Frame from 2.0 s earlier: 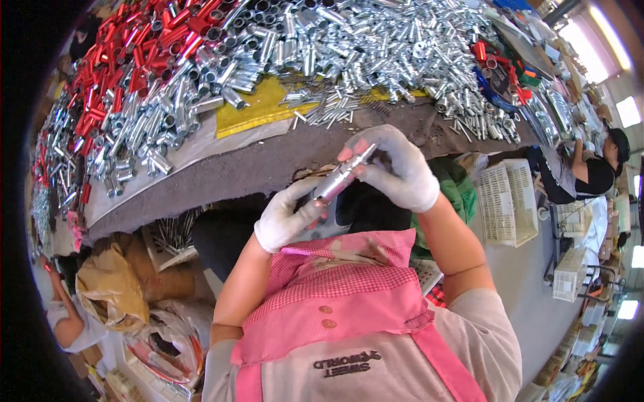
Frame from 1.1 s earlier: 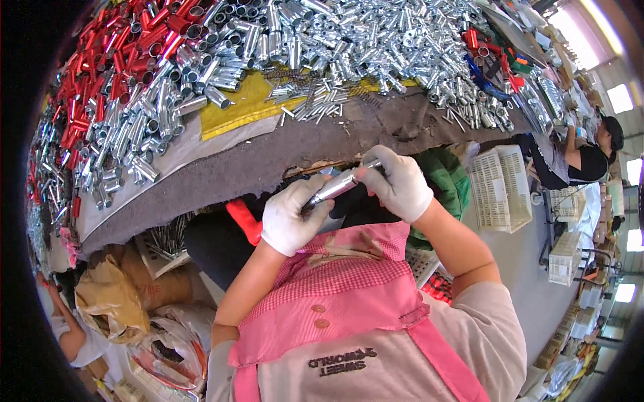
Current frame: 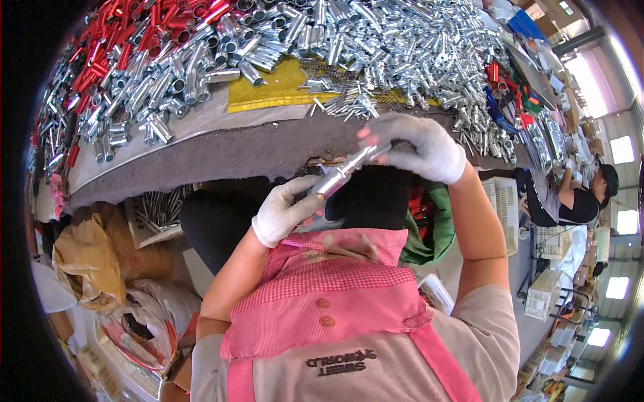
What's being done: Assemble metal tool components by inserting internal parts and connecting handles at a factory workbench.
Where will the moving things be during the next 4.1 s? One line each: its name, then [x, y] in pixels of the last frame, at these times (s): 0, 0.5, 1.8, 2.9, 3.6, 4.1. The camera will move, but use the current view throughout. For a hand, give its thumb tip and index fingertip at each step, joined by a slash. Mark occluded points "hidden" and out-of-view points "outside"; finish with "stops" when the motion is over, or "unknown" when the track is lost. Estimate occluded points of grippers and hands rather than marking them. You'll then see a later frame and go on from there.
metal tool assembly with red handle: [326, 185] [331, 204] [288, 166] [315, 234] [301, 213] [291, 212]
small silver nozzle cap: [378, 151] [370, 182] hidden hidden hidden hidden
left hand: [319, 198]/[327, 185] [330, 217]/[332, 201] [282, 187]/[281, 160] [311, 222]/[312, 225] [302, 202]/[298, 203] [287, 202]/[284, 207]
right hand: [385, 159]/[375, 144] [375, 187]/[356, 143] [306, 236]/[311, 165] [319, 240]/[316, 223] [309, 228]/[313, 225] [298, 224]/[299, 221]

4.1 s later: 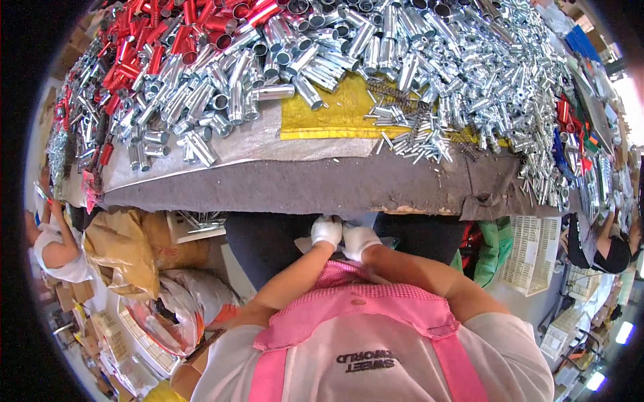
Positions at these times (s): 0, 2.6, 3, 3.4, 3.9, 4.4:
left hand: [337, 218]/[333, 221] [374, 235]/[380, 234] [222, 195]/[221, 183] [236, 204]/[210, 197] [263, 187]/[246, 176] [240, 215]/[224, 206]
right hand: [345, 244]/[347, 240] [500, 230]/[499, 222] [310, 108]/[307, 87] [312, 203]/[291, 167] [328, 204]/[290, 175] [313, 201]/[292, 172]

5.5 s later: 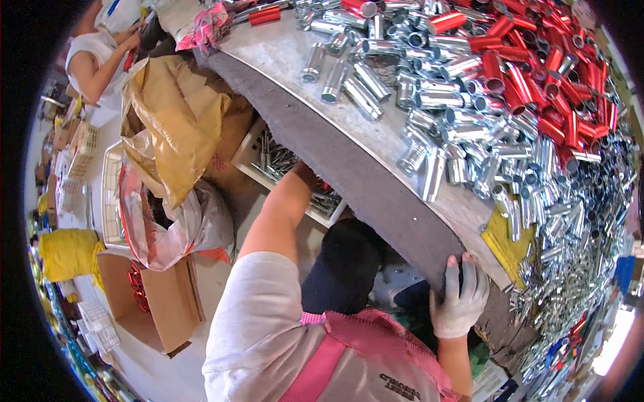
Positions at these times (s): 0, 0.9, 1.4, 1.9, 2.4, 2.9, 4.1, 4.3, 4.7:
bunch of metal piston rods: hidden [253, 233] [515, 239] [506, 229] [522, 258] [514, 260] stops
metal piston rod: hidden hidden hidden [521, 283] [560, 236] [537, 347] [331, 215] [317, 213] [309, 196]
left hand: [309, 175]/[307, 153] [252, 271]/[243, 242] [517, 265]/[513, 225] [505, 236]/[513, 194] [511, 266]/[529, 244] [486, 266]/[493, 262] [321, 212]/[334, 200] [305, 210]/[319, 197] [302, 201]/[309, 175]
right hand: [439, 289]/[453, 259] [392, 322]/[404, 298] [491, 285]/[523, 262] [524, 286]/[523, 267] [553, 243]/[560, 238] [548, 339]/[553, 336] [395, 86]/[403, 81] [389, 69]/[405, 64] [413, 54]/[420, 54]

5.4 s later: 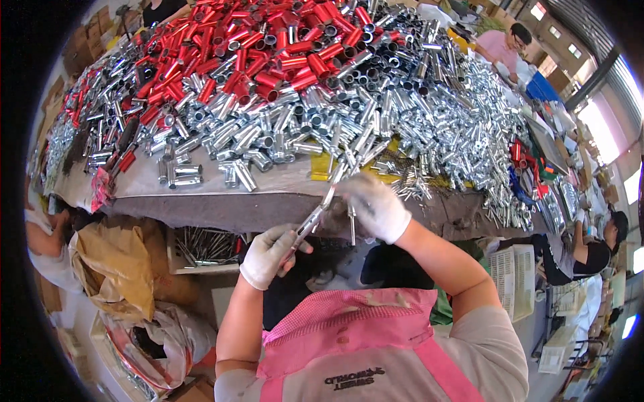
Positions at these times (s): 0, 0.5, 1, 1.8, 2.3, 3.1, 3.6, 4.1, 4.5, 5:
metal piston rod: [315, 216] [337, 229] [324, 230] [367, 248] hidden hidden hidden hidden hidden hidden
slotted silver inner sleeve: [308, 225] [344, 223] [329, 215] [380, 237] [378, 256] hidden hidden hidden hidden hidden
long chrome outer tube: hidden hidden [435, 64] [441, 192] [409, 244] [374, 275] [365, 275] [330, 232] [346, 226] [326, 214]
left hand: [292, 234]/[301, 228] [334, 230]/[331, 218] [316, 228]/[322, 223] [361, 249]/[362, 243] [368, 257]/[369, 254] [358, 260]/[372, 273] [364, 259]/[374, 264] [316, 227]/[329, 228] [337, 230]/[340, 220] [319, 240]/[318, 214]
right hand: [350, 198]/[336, 185] [359, 207]/[348, 202] [427, 68]/[426, 73] [436, 199]/[427, 184] [433, 237]/[424, 229] [402, 241]/[384, 243] [381, 238]/[364, 241] [386, 180]/[388, 175] [367, 222]/[366, 217] [331, 208]/[331, 201]

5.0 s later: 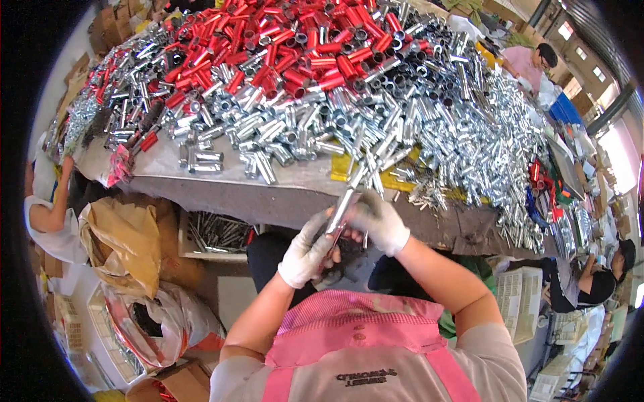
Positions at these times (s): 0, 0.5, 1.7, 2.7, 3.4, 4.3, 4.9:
long chrome outer tube: [340, 216] [295, 234] [377, 270] [359, 269] hidden hidden hidden
red metal sleeve: hidden [379, 91] [411, 267] [375, 246] [422, 277] [398, 275] [362, 284]
dark coil spring: hidden hidden hidden hidden [440, 267] [413, 259] [392, 275]
left hand: [331, 240]/[332, 215] [296, 230]/[303, 226] [375, 290]/[370, 260] [388, 269]/[382, 257] [424, 293]/[424, 272] [407, 291]/[398, 281] [367, 299]/[364, 282]
right hand: [345, 210]/[347, 203] [386, 98]/[388, 90] [407, 267]/[404, 255] [434, 175]/[431, 168] [466, 277]/[462, 279] [451, 306]/[453, 296] [436, 293]/[440, 272]

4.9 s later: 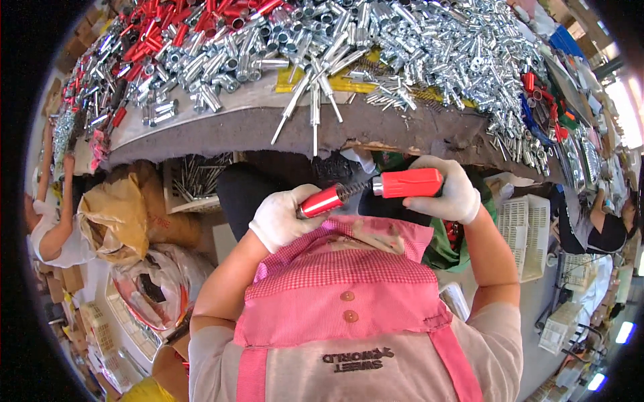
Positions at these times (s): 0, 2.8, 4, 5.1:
long chrome outer tube: hidden [261, 108] [349, 164] [361, 176]
red metal sleeve: [321, 202] [319, 154] hidden hidden
red pistol-grip handle: [410, 183] [360, 197] hidden hidden
small silver nozzle insert: hidden hidden [376, 138] [379, 160]
left hand: [328, 220]/[324, 200] [263, 97]/[283, 107] [339, 177]/[351, 163] [349, 195]/[358, 185]
right hand: [409, 209]/[412, 182] [354, 185]/[338, 186] [394, 145]/[387, 134] [398, 173]/[381, 163]

